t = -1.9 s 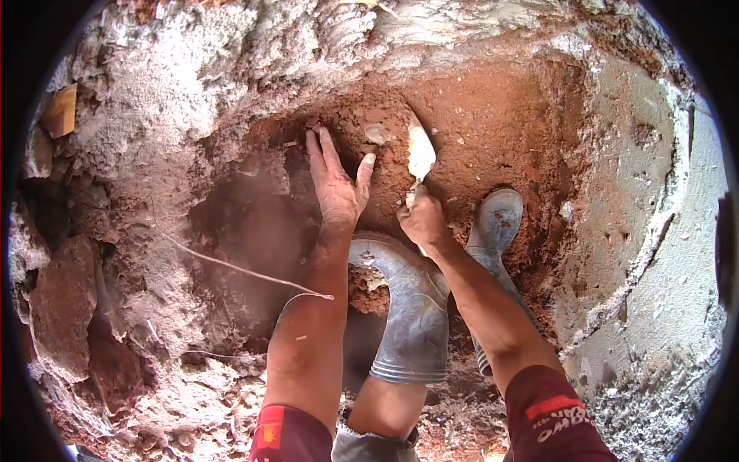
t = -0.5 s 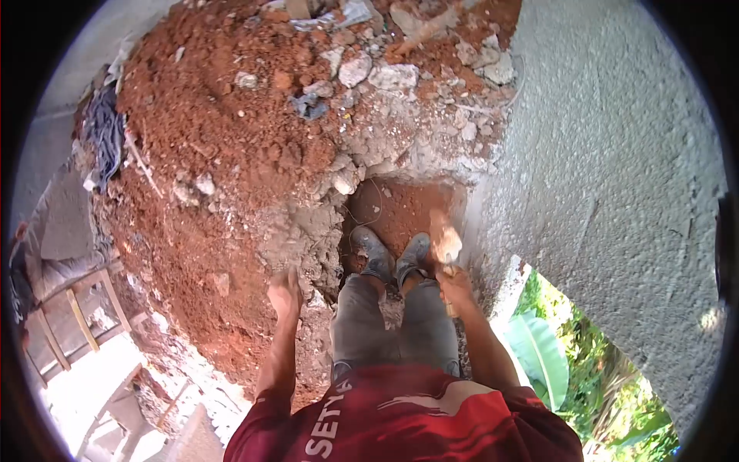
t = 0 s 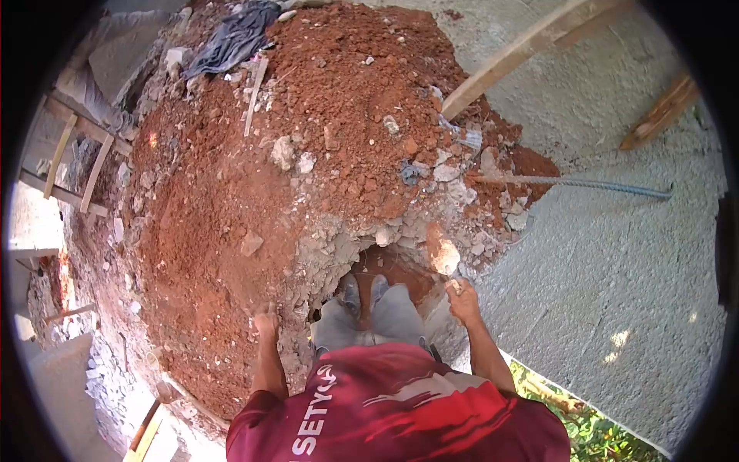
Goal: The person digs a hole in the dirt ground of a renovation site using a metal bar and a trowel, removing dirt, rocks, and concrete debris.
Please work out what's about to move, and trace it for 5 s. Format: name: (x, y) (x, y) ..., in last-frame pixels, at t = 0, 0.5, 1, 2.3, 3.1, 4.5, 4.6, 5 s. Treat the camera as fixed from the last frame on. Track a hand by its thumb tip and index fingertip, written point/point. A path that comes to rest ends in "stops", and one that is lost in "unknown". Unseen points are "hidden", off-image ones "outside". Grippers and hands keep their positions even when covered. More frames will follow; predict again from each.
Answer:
small metal trowel with wooden handle: (445, 259) (399, 106) (427, 92) hidden hidden (426, 97) stops
left hand: (273, 307)/(272, 309) (306, 349)/(310, 351) (376, 388)/(377, 391) (378, 400)/(375, 403) outside outside outside outside
right hand: (446, 286)/(453, 283) (402, 132)/(410, 126) (414, 118)/(419, 99) (398, 203)/(403, 199) (346, 235)/(346, 228) (389, 244)/(392, 235) (385, 242)/(388, 235) (420, 213)/(424, 214)

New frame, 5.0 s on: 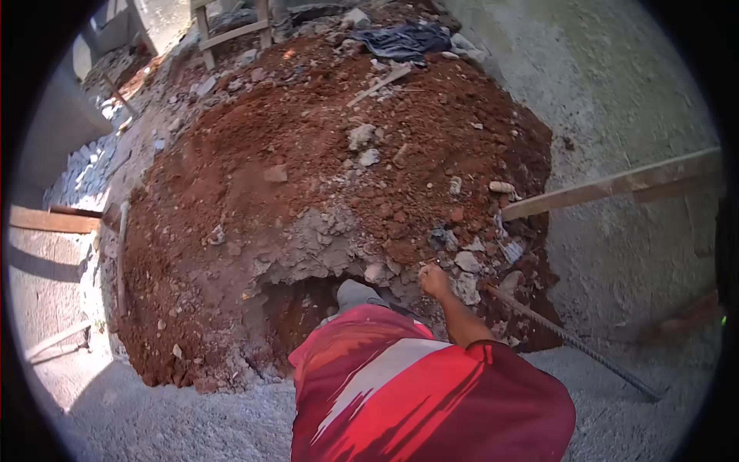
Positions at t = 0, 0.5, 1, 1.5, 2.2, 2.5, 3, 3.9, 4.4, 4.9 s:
long ribbed steel digging bar: (572, 340) (572, 340) (570, 337) (575, 318) (439, 173) (343, 170) (226, 325) (253, 360) (234, 347) (231, 325)
left hand: outside/(150, 443) (161, 452)/(144, 428) outside outside outside outside (238, 310)/(243, 317) (265, 336)/(262, 346) (248, 334)/(251, 346) (209, 323)/(229, 329)
right hand: (422, 274)/(423, 279) (541, 321)/(518, 332) (636, 363)/(621, 353) (667, 341)/(644, 318) unknown

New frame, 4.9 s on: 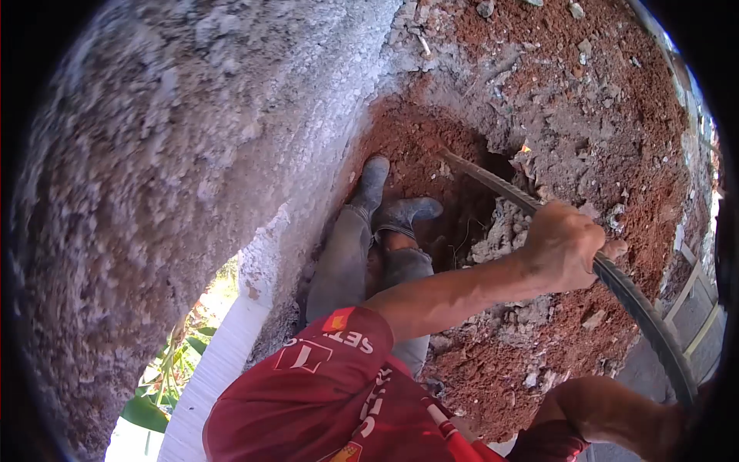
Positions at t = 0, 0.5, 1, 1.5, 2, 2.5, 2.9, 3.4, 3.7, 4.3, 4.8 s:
long ribbed steel digging bar: (566, 233) (488, 160) (547, 188) (493, 147) (546, 221) (533, 241) (552, 233) (542, 254) (566, 263) (552, 241) (512, 194)
left hand: (612, 239)/(572, 248) (483, 147)/(463, 160) (560, 180)/(534, 192) (477, 140)/(464, 147) (548, 214)/(524, 222) (523, 217)/(497, 226) (552, 226)/(527, 232) (539, 235)/(509, 238) (576, 255)/(551, 262) (554, 233)/(526, 239) (508, 201)/(487, 205)

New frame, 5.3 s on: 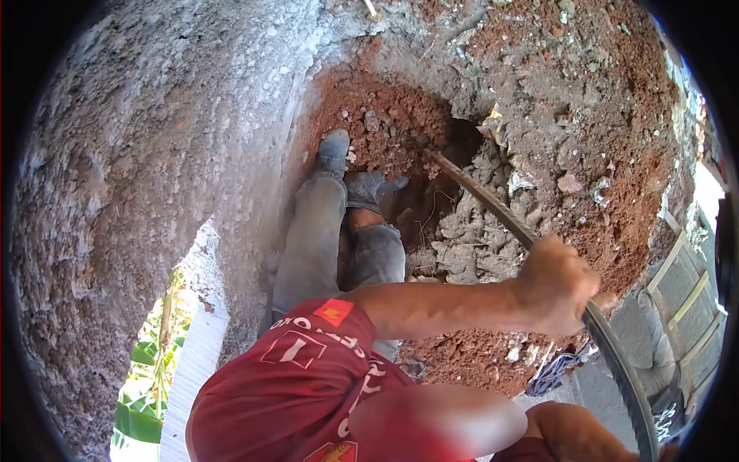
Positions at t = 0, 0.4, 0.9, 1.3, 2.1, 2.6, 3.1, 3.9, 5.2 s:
long ribbed steel digging bar: (572, 289) (498, 168) (574, 255) (517, 153) (500, 128) (570, 236) (483, 133) (438, 114) hidden
left hand: (602, 293)/(563, 295) (492, 150)/(469, 153) (597, 249)/(565, 257) (507, 146)/(484, 155) (492, 126)/(467, 132) (583, 218)/(547, 227) (481, 119)/(447, 126) (429, 109)/(403, 121) unknown

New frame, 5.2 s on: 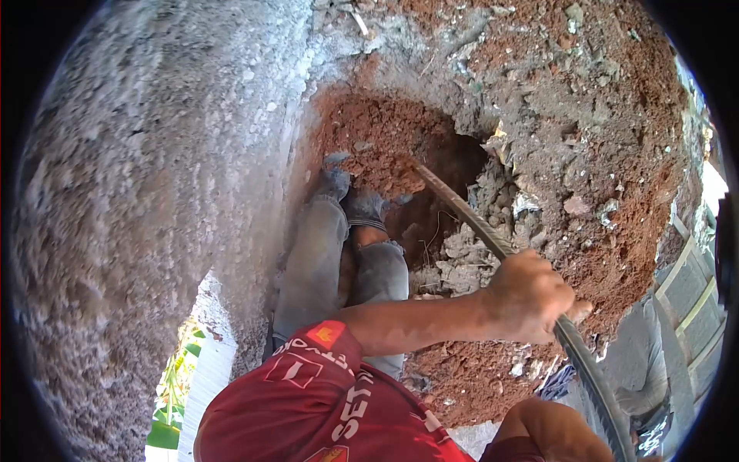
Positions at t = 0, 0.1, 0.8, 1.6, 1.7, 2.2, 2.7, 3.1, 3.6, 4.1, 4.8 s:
long ribbed steel digging bar: hidden hidden (554, 301) (554, 333) (565, 324) (502, 221) (520, 203) (523, 253) (497, 188) (526, 263) (508, 217)

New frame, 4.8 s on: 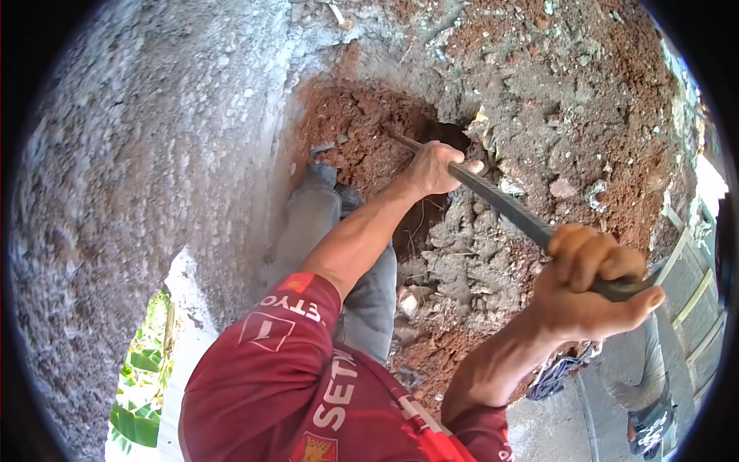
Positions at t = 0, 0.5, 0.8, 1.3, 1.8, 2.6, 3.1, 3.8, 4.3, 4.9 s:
long ribbed steel digging bar: (485, 191) (481, 170) (468, 185) (526, 192) (481, 156) (424, 143) (462, 146) (526, 241) (440, 195) (591, 401)
left hand: (479, 169)/(447, 174) (469, 144)/(448, 155) (466, 158)/(437, 166) (528, 170)/(495, 181) (458, 137)/(433, 162) (407, 125)/(389, 141) (445, 117)/(427, 136) (541, 213)/(504, 226) (435, 163)/(408, 167) (589, 427)/(592, 419)
right hand: (657, 303)/(605, 279) (631, 217)/(580, 215) (626, 240)/(565, 244) unknown

